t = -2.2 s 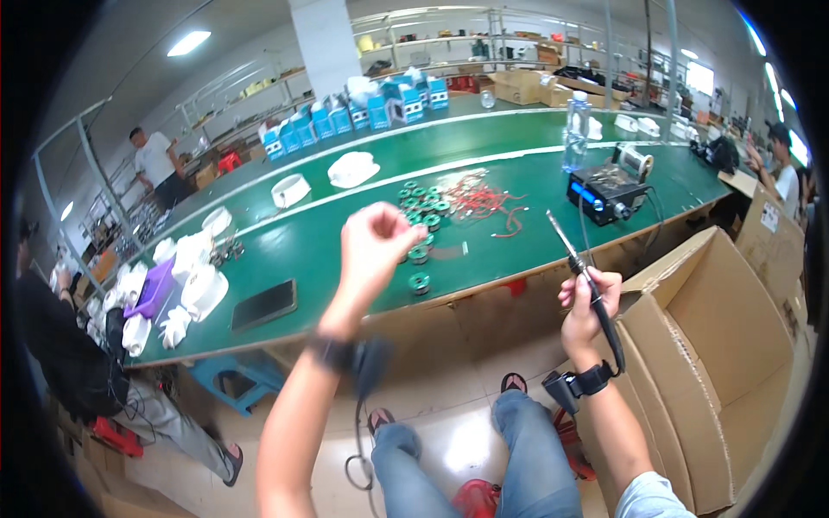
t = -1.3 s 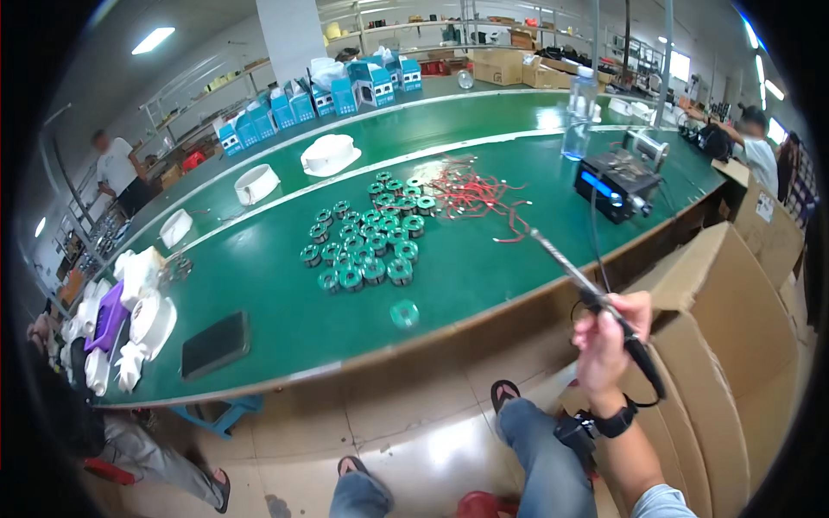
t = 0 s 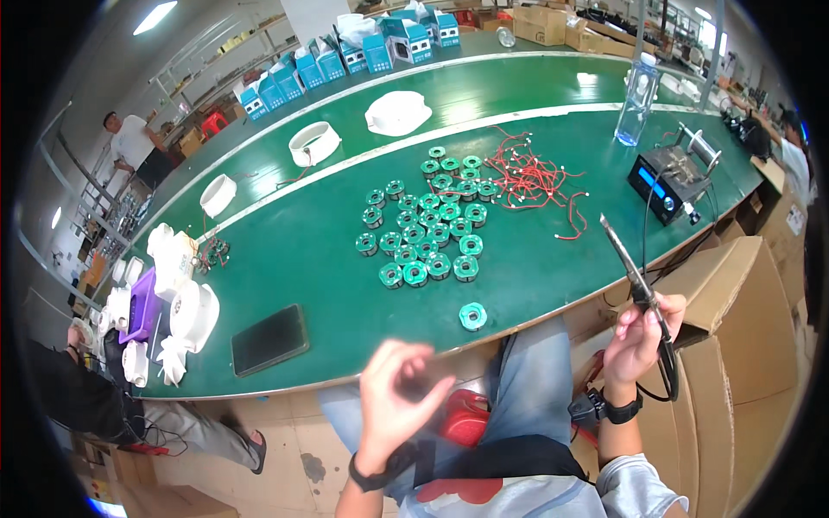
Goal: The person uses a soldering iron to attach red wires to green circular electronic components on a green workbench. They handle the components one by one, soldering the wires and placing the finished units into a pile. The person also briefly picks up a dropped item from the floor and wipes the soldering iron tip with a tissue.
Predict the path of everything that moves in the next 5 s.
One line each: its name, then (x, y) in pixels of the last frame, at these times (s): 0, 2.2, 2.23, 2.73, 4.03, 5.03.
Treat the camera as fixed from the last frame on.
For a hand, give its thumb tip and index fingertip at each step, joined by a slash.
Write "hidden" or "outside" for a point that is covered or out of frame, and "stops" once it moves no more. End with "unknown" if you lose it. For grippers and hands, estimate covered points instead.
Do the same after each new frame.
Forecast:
soldering iron: (642, 293) (587, 265) (584, 263) (576, 260) (576, 258) (557, 270)
green circular component with red wire: hidden (338, 278) (355, 291) (407, 333) (407, 333) (447, 317)
left hand: (448, 384)/(432, 364) (314, 260)/(312, 272) (340, 284)/(336, 294) (399, 353)/(384, 358) (441, 330)/(414, 326) (437, 325)/(431, 324)
right hand: (652, 309)/(659, 297) (591, 272)/(601, 263) (586, 273)/(598, 264) (581, 274)/(595, 267) (582, 271)/(590, 259) (561, 289)/(575, 268)

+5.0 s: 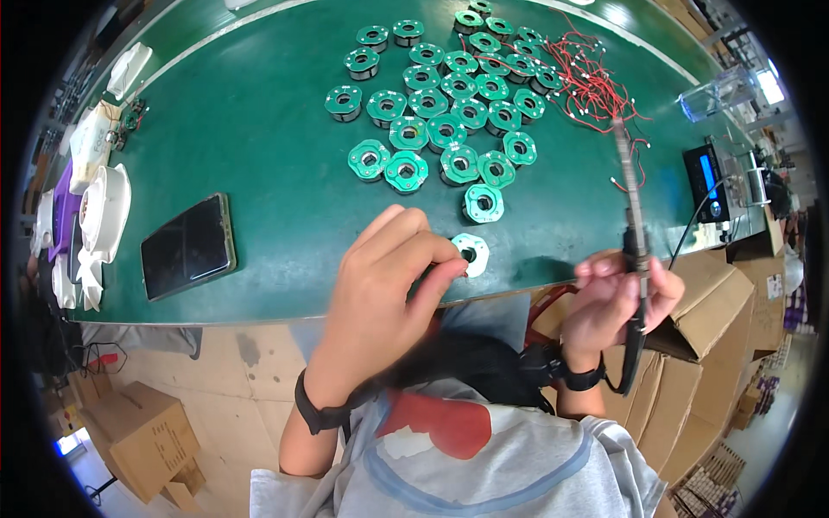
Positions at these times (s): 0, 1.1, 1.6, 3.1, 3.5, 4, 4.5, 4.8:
soldering iron: (636, 249) (536, 237) (634, 249) (599, 190) (637, 228) (580, 237) (571, 217) (580, 214)
green circular component with red wire: (469, 255) (468, 270) (480, 272) stops
left hand: (449, 261)/(444, 261) (419, 290)/(413, 291) (422, 299)/(417, 276) (610, 316)/(597, 317) (601, 332)/(600, 319) (576, 330)/(570, 326) (584, 311)/(585, 293) (584, 317)/(586, 288)
right hand: (636, 279)/(656, 259) (548, 278)/(551, 262) (647, 302)/(657, 262) (600, 389)/(603, 383) (621, 310)/(616, 303) (588, 307)/(598, 314) (588, 277)/(603, 282) (595, 276)/(613, 286)

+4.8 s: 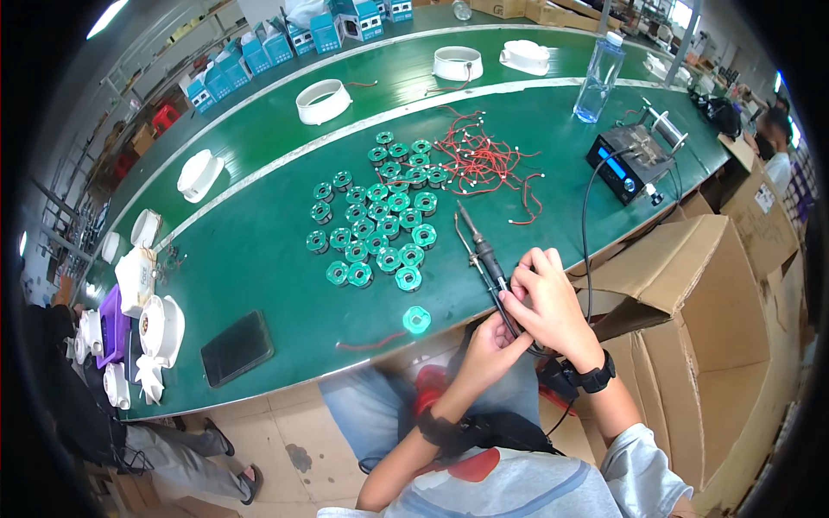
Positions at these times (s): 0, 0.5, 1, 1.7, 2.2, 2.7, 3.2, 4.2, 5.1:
white tissue: hidden hidden hidden hidden (69, 293) (305, 383) (399, 395) (361, 401) (393, 405)
left hand: (531, 331)/(526, 309) (458, 385)/(440, 383) (151, 379)/(151, 380) (138, 277)/(128, 278) (57, 315)/(59, 303) (278, 451)/(281, 404) (428, 448)/(436, 431) (288, 441)/(360, 394) (389, 430)/(389, 402)
right hand: (512, 296)/(532, 297) (520, 305)/(529, 289) (566, 336)/(565, 311) (556, 381)/(565, 353) (531, 425)/(518, 303) (544, 397)/(387, 301) (567, 470)/(405, 307) outside/(532, 492) (411, 482)/(389, 413)

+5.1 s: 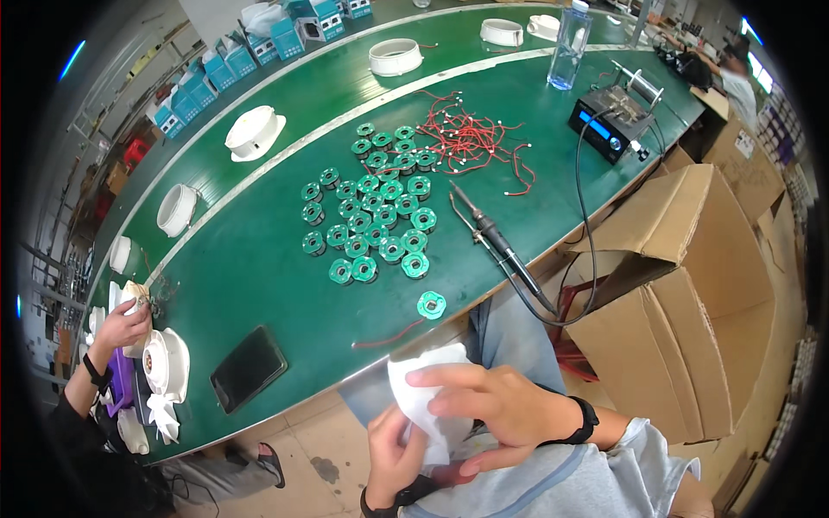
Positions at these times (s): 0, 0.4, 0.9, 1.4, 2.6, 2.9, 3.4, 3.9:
white tissue: (427, 395) (448, 428) (480, 353) (517, 347) (466, 377) (368, 397) (357, 393) (319, 442)
left hand: (424, 422)/(420, 394) (412, 414)/(403, 397) (465, 392)/(480, 363) (454, 398)/(467, 379) (467, 415)/(475, 390) (391, 403)/(384, 396) (407, 391)/(396, 384) (371, 426)/(357, 423)
right hand: (463, 471)/(432, 402) (464, 465)/(426, 405) (488, 356)/(472, 336) (553, 373)/(506, 349) (621, 339)/(459, 277) (554, 396)/(466, 303) (431, 397)/(414, 339) (423, 350)/(389, 307)

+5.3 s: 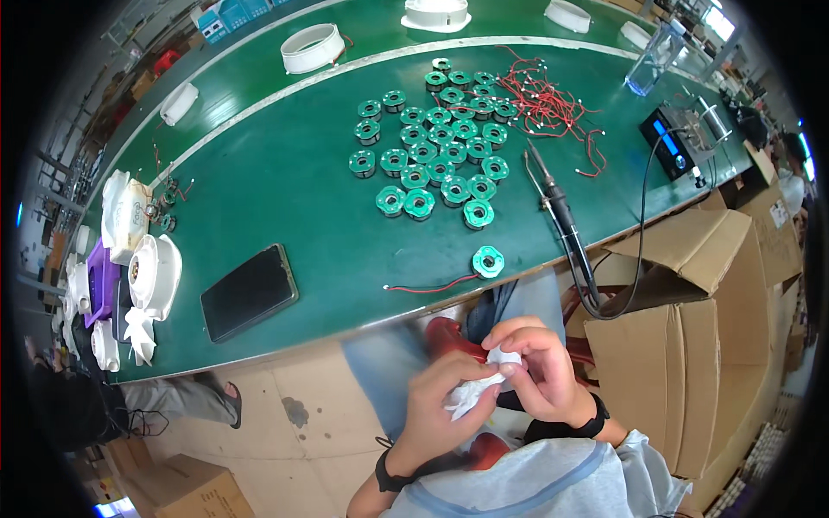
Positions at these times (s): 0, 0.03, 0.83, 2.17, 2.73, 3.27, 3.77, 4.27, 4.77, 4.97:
soldering iron: (558, 207) (558, 207) (558, 207) (600, 233) (607, 272) (608, 284) (587, 298) (589, 281) (577, 264) (568, 260)
white tissue: (482, 381) (484, 380) (338, 211) (335, 223) stops
left hand: (494, 387)/(493, 371) (494, 386)/(493, 371) (369, 254)/(358, 218) (503, 318)/(510, 298) (617, 286)/(614, 261) (612, 289)/(609, 263) (603, 298)/(597, 269) (618, 290)/(603, 257) (610, 283)/(603, 261) (604, 274)/(597, 254)
right hand: (506, 364)/(506, 345) (506, 362)/(507, 344) (589, 225)/(588, 210) (649, 278)/(623, 276) (653, 305)/(622, 309) (657, 307)/(635, 313) (610, 389)/(609, 367) (620, 323)/(632, 298) (625, 313)/(627, 296) (633, 321)/(659, 295)

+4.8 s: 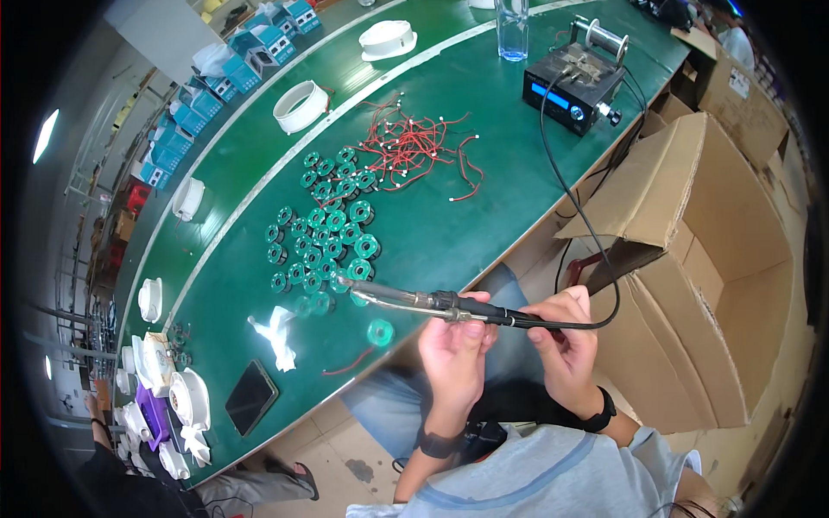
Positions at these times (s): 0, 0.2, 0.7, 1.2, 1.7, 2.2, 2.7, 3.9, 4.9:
soldering iron: (456, 307) (446, 307) (479, 318) (483, 313) (484, 307) (469, 334) (470, 338) (432, 352) (433, 353)
left hand: (478, 322)/(477, 296) (469, 316)/(466, 293) (488, 327)/(495, 305) (482, 329)/(494, 297) (466, 366)/(487, 338) (323, 407)/(321, 401) (331, 374)/(322, 360) unknown
right hand: (528, 334)/(530, 314) (550, 334)/(581, 290) (520, 363)/(529, 303) (499, 339)/(519, 303) (501, 328)/(511, 314) (481, 349)/(502, 334) (492, 358)/(503, 344) (457, 365)/(475, 355) (459, 366)/(475, 347)

